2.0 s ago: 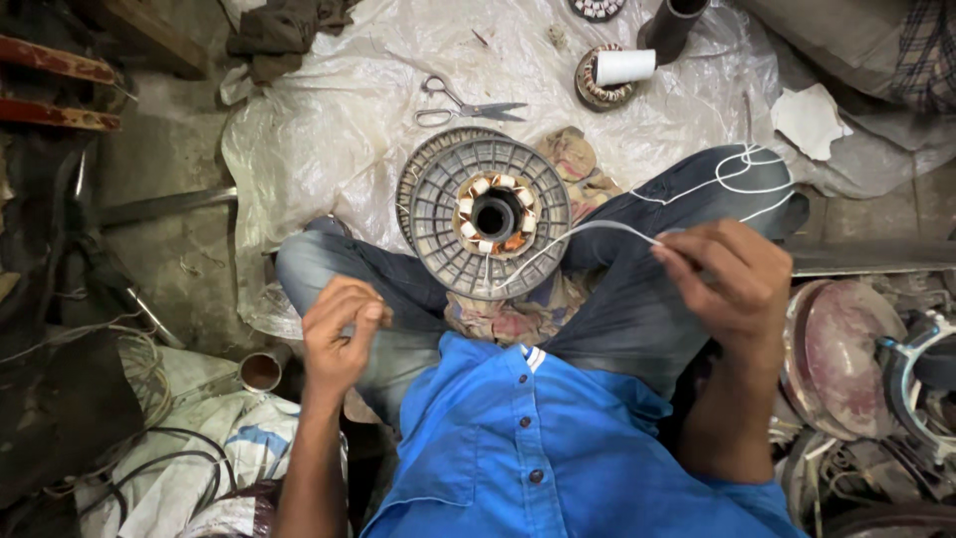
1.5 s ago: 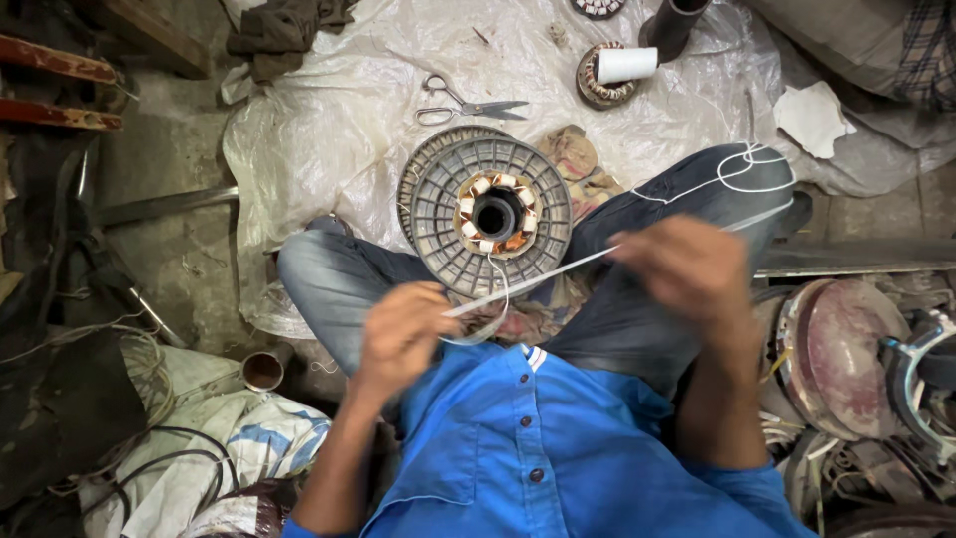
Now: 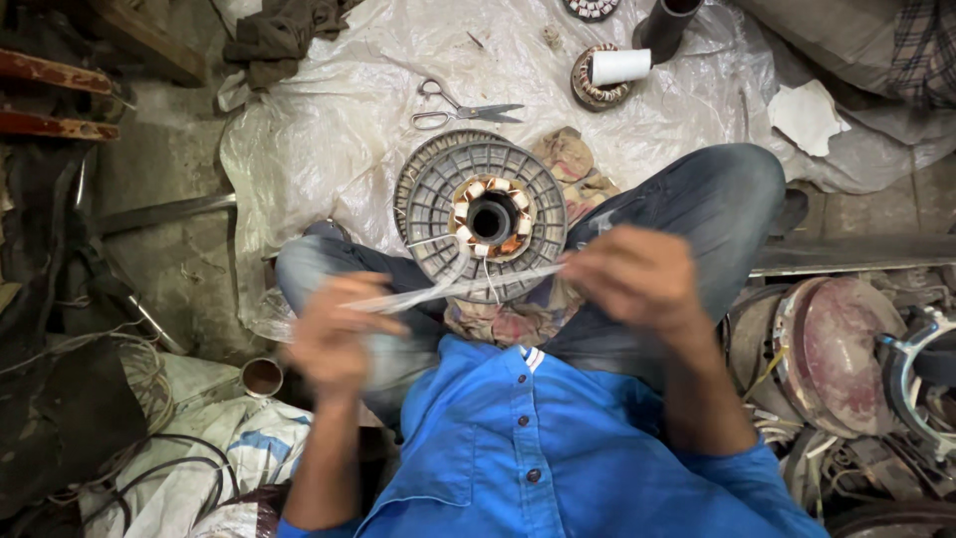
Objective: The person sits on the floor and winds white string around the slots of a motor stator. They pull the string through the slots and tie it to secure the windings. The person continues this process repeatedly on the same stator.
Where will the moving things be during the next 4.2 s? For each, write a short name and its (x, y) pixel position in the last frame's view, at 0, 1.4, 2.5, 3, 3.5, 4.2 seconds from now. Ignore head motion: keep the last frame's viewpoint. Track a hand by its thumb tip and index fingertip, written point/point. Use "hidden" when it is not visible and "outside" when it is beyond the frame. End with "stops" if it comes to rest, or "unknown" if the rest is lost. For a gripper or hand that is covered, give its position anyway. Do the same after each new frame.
white string: (463, 287) (548, 301) (500, 290) (490, 268) (489, 258) (544, 254)
left hand: (352, 316)/(368, 313) (482, 397)/(475, 391) (494, 302)/(491, 296) (484, 276)/(468, 256) (483, 266)/(474, 259) (509, 326)/(503, 315)
right hand: (564, 272)/(574, 259) (616, 206)/(618, 194) (521, 292)/(523, 275) (532, 241)/(530, 236) (522, 230)/(520, 222) (536, 274)/(548, 259)

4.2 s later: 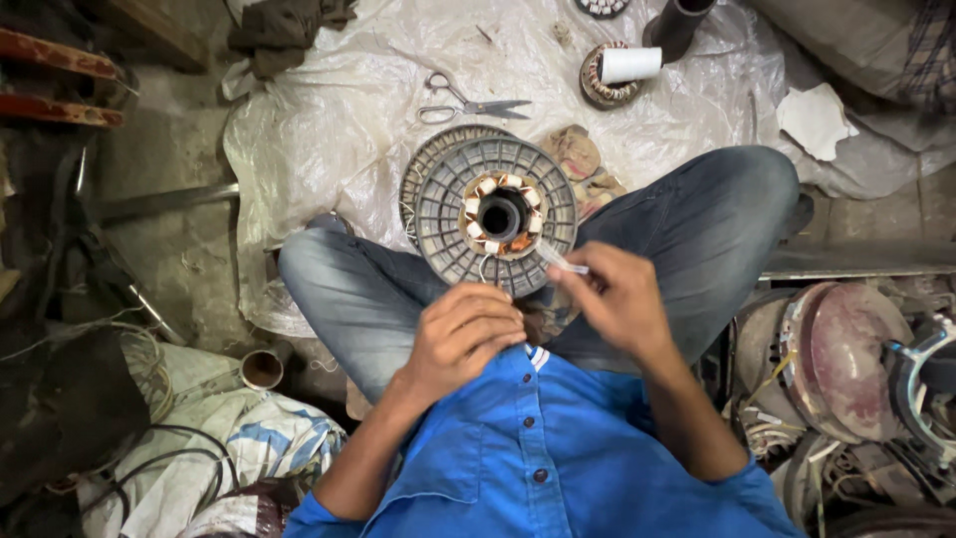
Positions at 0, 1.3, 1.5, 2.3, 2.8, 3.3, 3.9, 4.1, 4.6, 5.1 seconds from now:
white string: (550, 256) (581, 236) (530, 260) (645, 218) (665, 197) (655, 204) (695, 192) (721, 186) (667, 187) (660, 179)
left hand: (514, 328)/(509, 317) (461, 285)/(478, 287) (470, 288)/(487, 285) (474, 297)/(487, 296) (475, 303)/(487, 297) (471, 310)/(481, 304) (463, 327)/(478, 311) (468, 302)/(491, 291) (443, 197)/(423, 178) (484, 257)/(493, 240)
right hand: (542, 275)/(554, 261) (623, 213)/(658, 179) (544, 274)/(556, 256) (554, 266)/(569, 255) (570, 255)/(586, 224) (770, 164)/(805, 149) (757, 167)/(766, 174) (567, 243)/(571, 233) (516, 262)/(517, 254) (504, 284)/(512, 276)

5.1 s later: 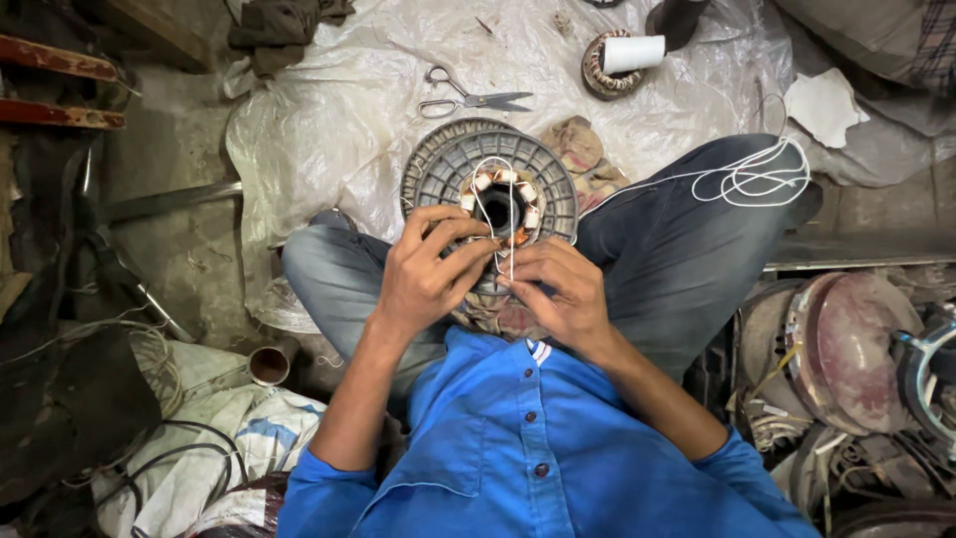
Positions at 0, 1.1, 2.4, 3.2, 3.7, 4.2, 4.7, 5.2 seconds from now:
white string: (657, 181) (654, 183) (690, 186) (691, 213) (684, 215) (687, 230) (687, 221) (696, 209)
left hand: (482, 260)/(491, 243) (495, 260)/(498, 239) (497, 268)/(496, 242) (485, 277)/(495, 253) (503, 319)/(501, 304) (498, 344)/(500, 326) (505, 366)/(492, 298) (445, 334)/(436, 290)
right hand: (503, 286)/(511, 278) (507, 224)/(517, 211) (529, 279)/(547, 246) (494, 331)/(493, 315) (584, 284)/(589, 270) (595, 286)/(601, 277) (521, 321)/(521, 306) (532, 303)/(537, 292)

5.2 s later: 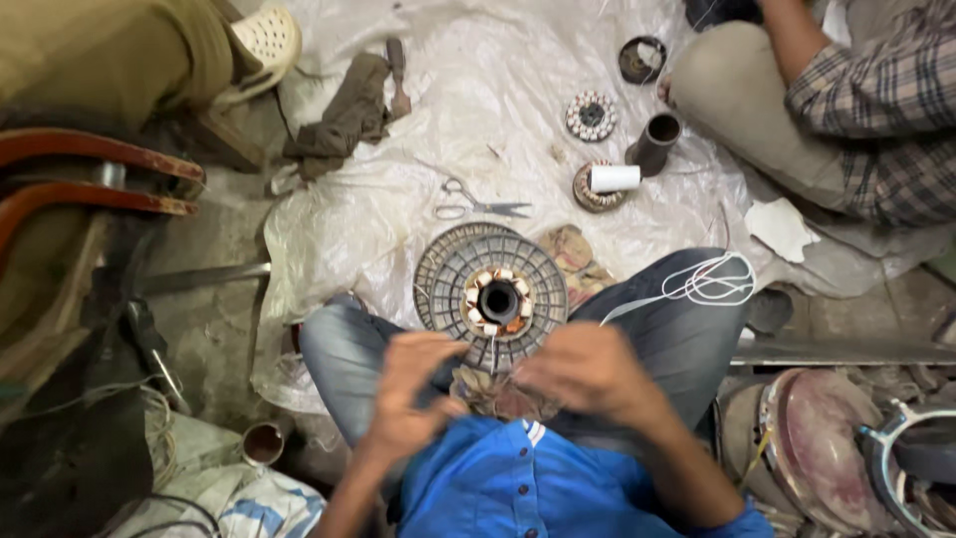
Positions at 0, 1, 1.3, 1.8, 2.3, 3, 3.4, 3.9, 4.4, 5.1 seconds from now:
white string: (665, 294) (496, 350) (403, 310) (433, 324) (393, 323) (460, 417) (363, 365) (377, 377) stops
left hand: (451, 397)/(445, 357) (401, 371)/(410, 364) (314, 338)/(278, 321) (331, 346)/(342, 348) (193, 374)/(218, 369) (436, 445)/(437, 418) (466, 373)/(461, 346) (485, 354)/(484, 353) (492, 345)/(478, 339) (485, 343)/(474, 336)
right hand: (530, 372)/(534, 361) (519, 359)/(522, 348) (559, 324)/(560, 312) (576, 319)/(574, 307) (607, 271)/(609, 258) (695, 259)/(687, 242) (547, 345)/(544, 326) (525, 351)/(524, 339) (548, 302)/(542, 293) (530, 297)/(526, 287)

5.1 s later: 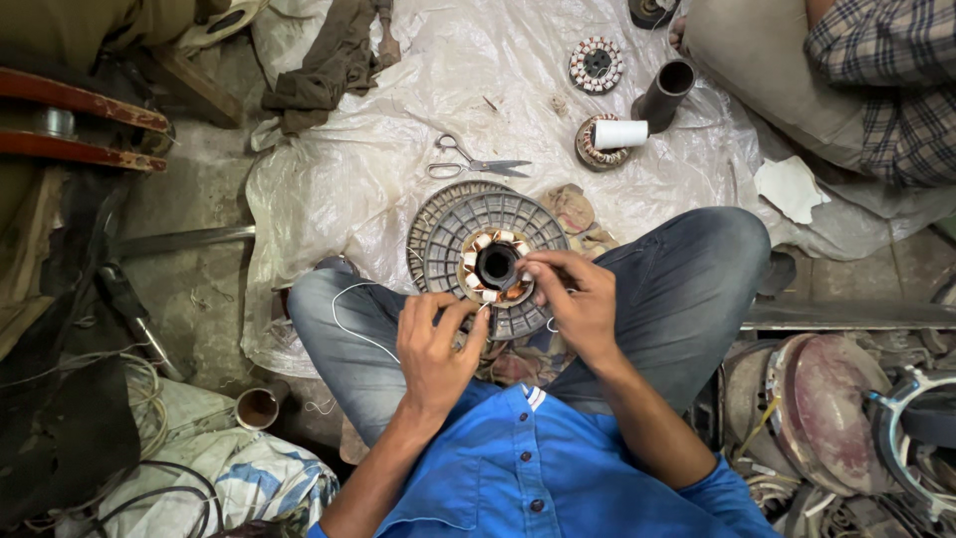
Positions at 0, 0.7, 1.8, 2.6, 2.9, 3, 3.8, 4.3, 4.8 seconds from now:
white string: (373, 344) (379, 349) (416, 325) (571, 294) (534, 308) (541, 309) (623, 257) (593, 278) (645, 253)
left hand: (485, 314)/(474, 307) (497, 336)/(497, 323) (457, 330)/(478, 320) (457, 330)/(477, 330) (471, 330)/(488, 330) (470, 331)/(488, 330) (465, 335)/(483, 329) (469, 342)/(489, 335) (477, 350)/(494, 337)
right hand: (533, 265)/(528, 255) (520, 297)/(519, 274) (626, 255)/(633, 258) (720, 219)/(757, 205) (543, 320)/(547, 301) (552, 318)/(556, 306) (765, 215)/(772, 222) (612, 276)/(621, 265) (539, 314)/(545, 291)

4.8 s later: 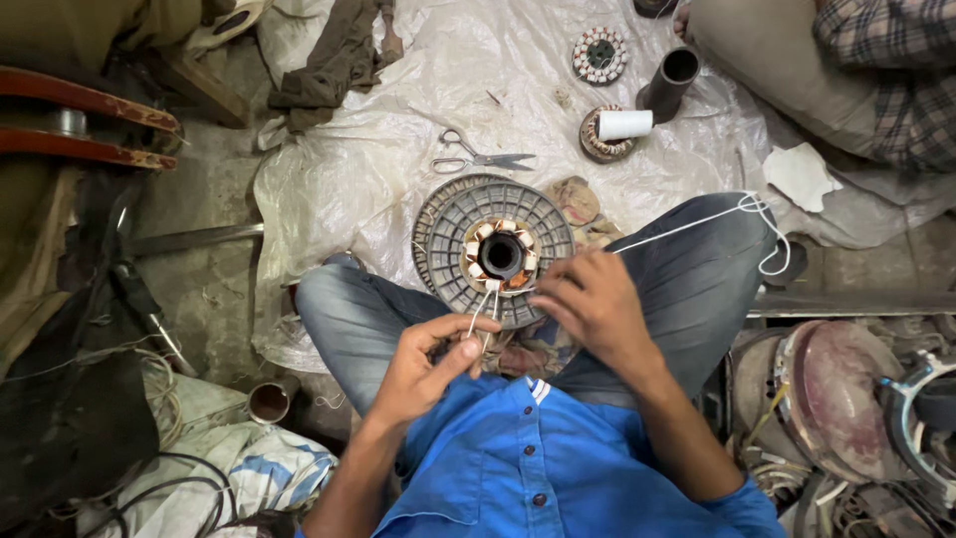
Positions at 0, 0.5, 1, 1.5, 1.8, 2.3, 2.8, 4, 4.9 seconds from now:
white string: (642, 244) (643, 238) (637, 236) (635, 238) (642, 233) (682, 249) (621, 241) (632, 257) (645, 244)
left hand: (474, 343)/(492, 330) (480, 253)/(481, 220) (489, 301)/(491, 278) (490, 301)/(494, 278) (494, 300)/(489, 275) (492, 300)/(488, 277) (491, 299)/(488, 277) (484, 300)/(495, 278) (521, 366)/(510, 326)
right hand: (537, 307)/(543, 283) (511, 309)/(515, 299) (512, 294)/(516, 286) (506, 269)/(509, 256) (532, 288)/(550, 265) (850, 199)/(868, 206) (502, 350)/(505, 336) (496, 359)/(492, 352) (590, 338)/(583, 281)

